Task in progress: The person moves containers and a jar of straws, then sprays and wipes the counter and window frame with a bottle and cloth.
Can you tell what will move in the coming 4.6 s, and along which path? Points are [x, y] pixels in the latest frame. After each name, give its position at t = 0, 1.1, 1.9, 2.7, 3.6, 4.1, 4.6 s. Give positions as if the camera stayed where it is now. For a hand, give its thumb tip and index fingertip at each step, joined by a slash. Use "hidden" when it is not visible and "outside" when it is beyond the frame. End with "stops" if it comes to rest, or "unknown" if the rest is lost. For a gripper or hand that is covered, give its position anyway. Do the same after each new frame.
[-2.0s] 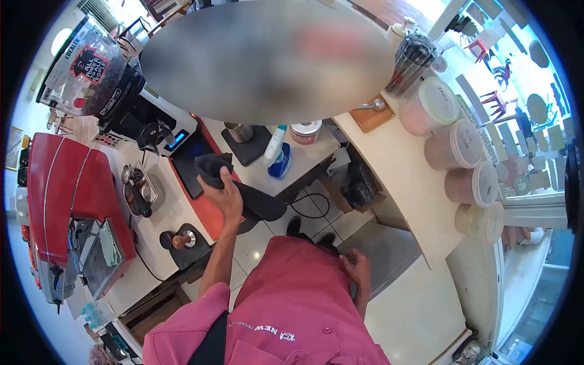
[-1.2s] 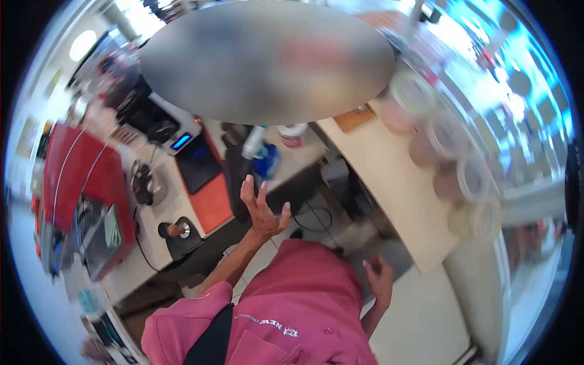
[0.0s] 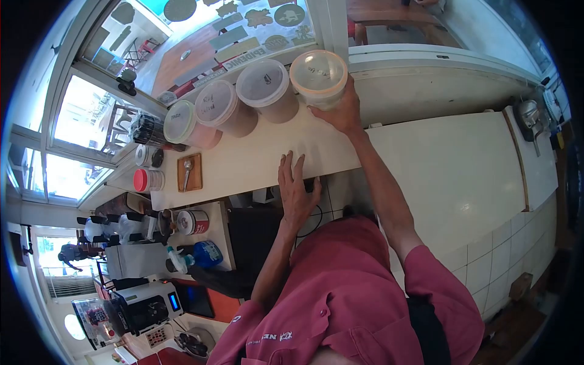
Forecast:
orange-lidded tub of green powder: [319, 80] [442, 199] [467, 198] [473, 197] stops
clear-lidded tub of brown powder: [267, 89] [267, 89] [267, 89] [268, 92] [438, 186] [441, 186] [446, 182]
left hand: [315, 180]/[302, 155] [388, 204]/[392, 200] [302, 174]/[296, 159] [297, 101]/[258, 100] [385, 218]/[391, 180] [237, 161]/[225, 152] [209, 138]/[178, 136]
right hand: [312, 109]/[341, 69] [417, 214]/[438, 201] [452, 194]/[478, 202] [398, 207]/[435, 197] [422, 185]/[452, 181] [427, 184]/[454, 187] [315, 175]/[345, 134]

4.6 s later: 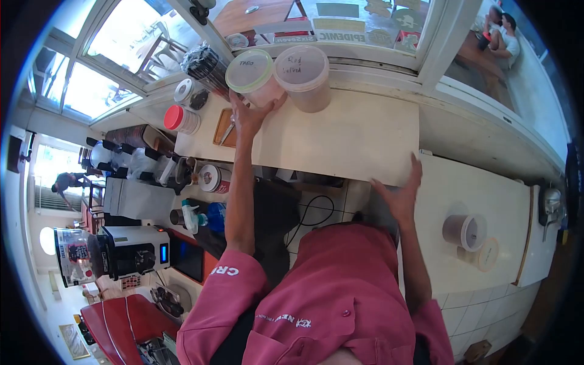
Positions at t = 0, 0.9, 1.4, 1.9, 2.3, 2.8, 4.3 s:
orange-lidded tub of green powder: [484, 255] [484, 255] [484, 255] [484, 255] [484, 255] [484, 255] [501, 251]
tub labelled Red Velvet: [304, 77] [302, 68] [433, 228] [442, 280] [437, 258] [443, 234] [444, 232]
green-lidded tub labelled Taro: [255, 78] [250, 79] [364, 177] [436, 230] [439, 205] [438, 190] [441, 193]
left hand: [274, 100]/[237, 86] [275, 97]/[260, 86] [366, 208]/[374, 173] [421, 246]/[435, 215] [430, 225]/[434, 192] [429, 207]/[426, 180] [423, 253]/[420, 223]
right hand: [373, 182]/[415, 155] [293, 94]/[339, 60] [412, 243]/[462, 229] [430, 278]/[455, 295] [425, 257]/[456, 267] [426, 236]/[458, 240] [483, 248]/[494, 257]

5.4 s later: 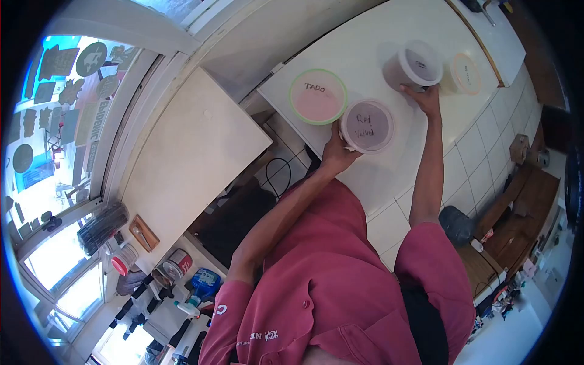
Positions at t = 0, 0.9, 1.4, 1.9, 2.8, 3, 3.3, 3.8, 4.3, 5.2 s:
clear-lidded tub of brown powder: [414, 67] [428, 64] stops
tub labelled Red Velvet: [367, 126] [395, 86] stops
green-lidded tub labelled Taro: [318, 97] [319, 91] [348, 84] stops
clear jar of wrapped straws: [102, 228] [102, 228] [102, 228] [96, 229] [99, 215] [99, 215] [99, 215] [94, 220] [78, 223] [421, 161]
white squeeze bottle: hidden hidden hidden hidden [94, 242] [94, 242] [92, 235] [102, 301] [141, 295] [353, 149]
left hand: [362, 151]/[335, 115] [329, 116]/[280, 98] [349, 157]/[330, 125] [106, 218]/[106, 251] [102, 239]/[108, 259] [98, 232]/[97, 245] [97, 223]/[95, 230] [102, 285]/[99, 291] [151, 282]/[141, 283] [365, 162]/[353, 133]
right hand: [402, 87]/[414, 69] [380, 104]/[396, 99] [373, 140]/[395, 131] [334, 147]/[354, 127] [268, 195]/[264, 169] [241, 228]/[220, 213] [202, 254]/[169, 239] [113, 246]/[84, 215] [96, 250]/[76, 221] [395, 159]/[419, 147]

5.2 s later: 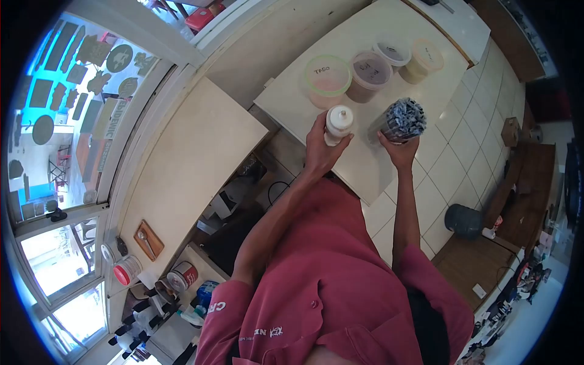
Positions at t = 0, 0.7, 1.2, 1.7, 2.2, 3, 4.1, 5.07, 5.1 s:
clear jar of wrapped straws: [400, 123] [405, 104] [398, 104] stops
white squeeze bottle: [338, 125] [360, 108] stops
red-lidded jar: [127, 270] [127, 270] [127, 270] [127, 270] [126, 270] [174, 283] [311, 181] [362, 143] [361, 142]
white-lidded glass jar: [113, 251] [113, 251] [113, 251] [113, 251] [113, 251] [112, 255] [375, 166] [395, 139] [395, 139]
left hand: [351, 136]/[335, 112] [364, 125]/[343, 104] [326, 188]/[314, 163] [135, 262]/[138, 282] [121, 260]/[126, 282] [164, 274]/[162, 293] [331, 193]/[301, 169] [363, 171]/[326, 142] [360, 174]/[319, 147]
right hand: [379, 133]/[398, 119] [385, 117]/[400, 102] [359, 169]/[377, 155] [271, 221]/[263, 212] [164, 263]/[145, 259] [121, 265]/[105, 259] [363, 177]/[377, 151] [378, 152]/[407, 133] [379, 154]/[411, 136]

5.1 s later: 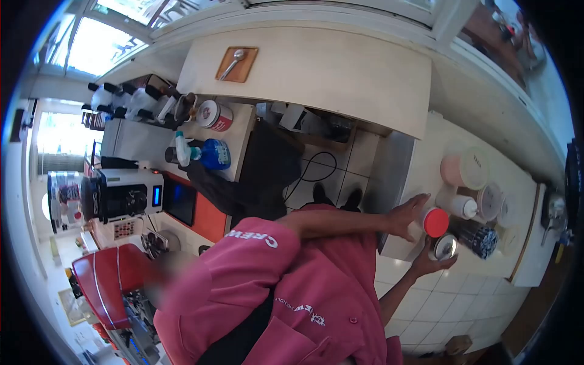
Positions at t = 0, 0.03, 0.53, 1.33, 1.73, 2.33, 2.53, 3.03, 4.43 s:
small wooden tray: [236, 64] [236, 64] [236, 64] [256, 51] [365, 122] [402, 238] [400, 245] [406, 246] [409, 243]
metal measuring spoon: [234, 62] [234, 62] [234, 62] [256, 49] [365, 121] [406, 237] [405, 244] stops
left hand: [418, 236]/[428, 193] [415, 235]/[424, 190] [256, 61]/[218, 55] [270, 62]/[252, 44] [362, 152]/[369, 107] [389, 251]/[416, 221] [383, 255]/[410, 232] [392, 242]/[409, 236] [197, 145]/[181, 143]
right hand: [432, 239]/[457, 254] [431, 241]/[456, 259] [397, 256]/[416, 261] [380, 226]/[393, 216] [372, 202]/[386, 189] [400, 244]/[397, 237] [403, 254]/[400, 249] [409, 253]/[394, 264] [297, 185]/[306, 186]

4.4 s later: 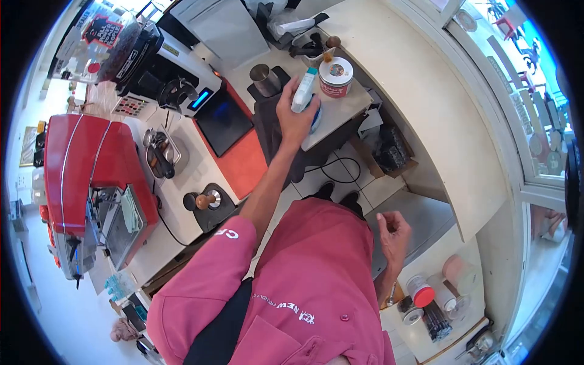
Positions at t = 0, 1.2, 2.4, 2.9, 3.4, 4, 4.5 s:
dark grey cloth: [272, 132] [318, 166] [420, 226] [423, 229] [425, 236] [425, 247] [428, 240]
blue spray bottle: [308, 106] [265, 169] [350, 77] [378, 92] [414, 140] [413, 177] [363, 128]
left hand: [319, 99]/[298, 79] [271, 153]/[276, 144] [385, 30]/[370, 37] [424, 57]/[407, 54] [475, 136]/[461, 126] [468, 180]/[462, 169] [416, 101]/[402, 95]
right hand: [381, 215]/[383, 218] [338, 149]/[334, 150] [441, 220]/[432, 223] [445, 226]/[436, 227] [445, 237]/[437, 236] [442, 247]/[434, 249] [445, 238]/[439, 240]

